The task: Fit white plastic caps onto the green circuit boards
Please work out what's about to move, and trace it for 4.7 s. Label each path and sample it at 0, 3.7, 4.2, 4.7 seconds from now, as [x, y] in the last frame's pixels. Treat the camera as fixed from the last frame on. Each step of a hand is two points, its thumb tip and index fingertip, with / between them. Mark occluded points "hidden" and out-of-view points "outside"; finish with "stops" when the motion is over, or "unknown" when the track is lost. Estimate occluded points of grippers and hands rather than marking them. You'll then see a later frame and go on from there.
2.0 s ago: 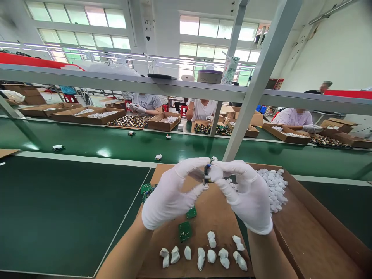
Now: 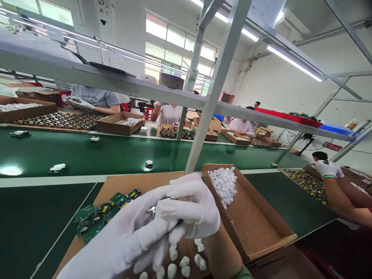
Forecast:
green circuit board: [153, 211] [134, 195] [153, 202] [153, 200]
white plastic cap: [162, 209] [125, 199] [160, 204] [168, 206]
left hand: [175, 217]/[183, 205] [137, 189]/[149, 173] [173, 202]/[167, 211] [177, 204]/[169, 218]
right hand: [149, 237]/[153, 203] [134, 222]/[137, 206] [162, 219]/[161, 189] [167, 224]/[157, 199]

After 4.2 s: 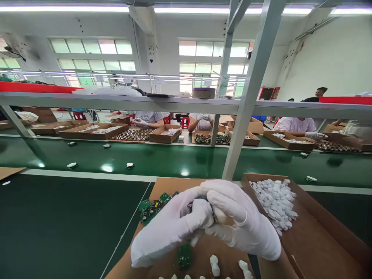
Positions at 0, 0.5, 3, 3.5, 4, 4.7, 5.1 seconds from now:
green circuit board: [195, 205] [194, 200] hidden hidden [188, 165] [179, 174] [179, 174]
white plastic cap: [201, 209] [206, 209] hidden hidden [188, 163] [179, 171] [179, 171]
white plastic cap: [245, 269] [245, 269] [245, 269] [245, 269] [245, 269] [245, 269] outside
left hand: [214, 210]/[207, 218] [217, 213]/[210, 225] unknown
right hand: [204, 224]/[201, 195] [209, 231]/[199, 204] [220, 217]/[207, 220] [203, 214]/[194, 205] [195, 168]/[198, 165] [246, 261]/[242, 245] [242, 262]/[233, 245]

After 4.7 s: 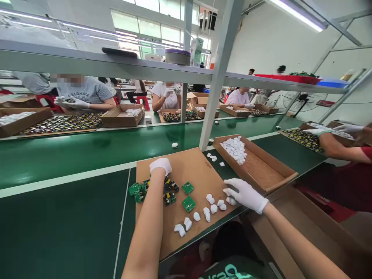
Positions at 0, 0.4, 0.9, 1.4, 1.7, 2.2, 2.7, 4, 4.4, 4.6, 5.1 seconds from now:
green circuit board: hidden hidden [165, 136] [196, 151] [203, 149] [206, 146] [203, 152] [212, 157] [202, 159] [203, 159] [218, 156]
white plastic cap: [231, 201] [231, 201] [217, 155] [242, 137] [238, 134] [213, 138] [206, 148] [210, 154] [208, 157] [211, 155] [223, 157]
left hand: [172, 169]/[169, 166] [174, 165]/[169, 162] [179, 130]/[164, 131] [208, 141]/[195, 137] [203, 137]/[203, 139] [212, 135]/[213, 138] [210, 139]/[214, 144] [217, 138]/[218, 157] [221, 152]/[217, 152] [227, 152]/[222, 152] [230, 147]/[226, 169]
right hand: [228, 189]/[223, 183] [225, 192]/[217, 186] [217, 158]/[205, 149] [237, 148]/[228, 131] [233, 135]/[234, 132] [219, 147]/[216, 138] [207, 153]/[201, 142] [207, 168]/[199, 157] [211, 173]/[200, 158] [216, 171]/[206, 149] [229, 169]/[216, 150]

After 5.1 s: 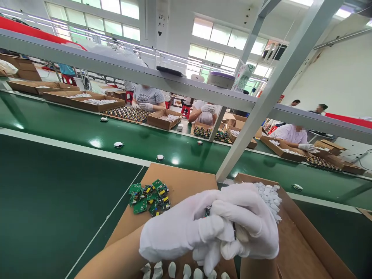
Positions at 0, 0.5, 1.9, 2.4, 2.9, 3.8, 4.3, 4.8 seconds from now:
green circuit board: [218, 219] [207, 212] [215, 214] [207, 213] [204, 197] [190, 168] stops
white plastic cap: [224, 226] [214, 213] [213, 219] [208, 216] [209, 204] [191, 165] stops
green circuit board: hidden hidden hidden hidden hidden hidden [172, 169] [197, 171]
white plastic cap: [201, 256] [201, 256] [201, 256] [201, 256] [201, 256] [199, 254] [204, 217] [223, 189]
right hand: [227, 253]/[218, 205] [226, 239]/[218, 207] unknown

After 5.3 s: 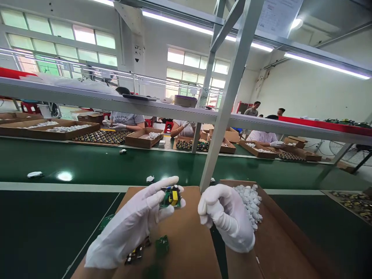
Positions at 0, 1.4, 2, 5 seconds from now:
green circuit board: [171, 198] [174, 210] [172, 217] [175, 240]
white plastic cap: [203, 208] [187, 207] [182, 209] [186, 247]
left hand: [167, 191]/[175, 179] [176, 203]/[182, 193] [178, 206]/[184, 195] [187, 230]/[198, 252]
right hand: [211, 214]/[207, 203] [185, 212]/[188, 195] [177, 223]/[178, 210] [171, 271]/[171, 221]

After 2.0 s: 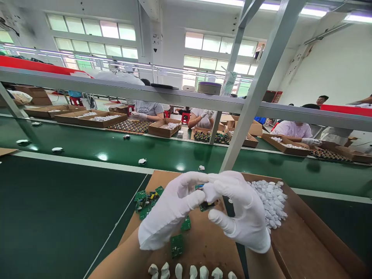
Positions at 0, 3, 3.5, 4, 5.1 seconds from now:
green circuit board: [205, 198] [198, 214] [190, 218] [184, 216] [191, 213]
white plastic cap: [211, 193] [201, 220] [199, 218] [193, 217] [201, 216]
left hand: [211, 189]/[213, 180] [223, 211]/[230, 232] [238, 244]/[235, 252] [227, 251]/[231, 245] [228, 236]/[221, 249]
right hand: [209, 205]/[211, 192] [207, 243]/[210, 200] [217, 221]/[210, 216] unknown

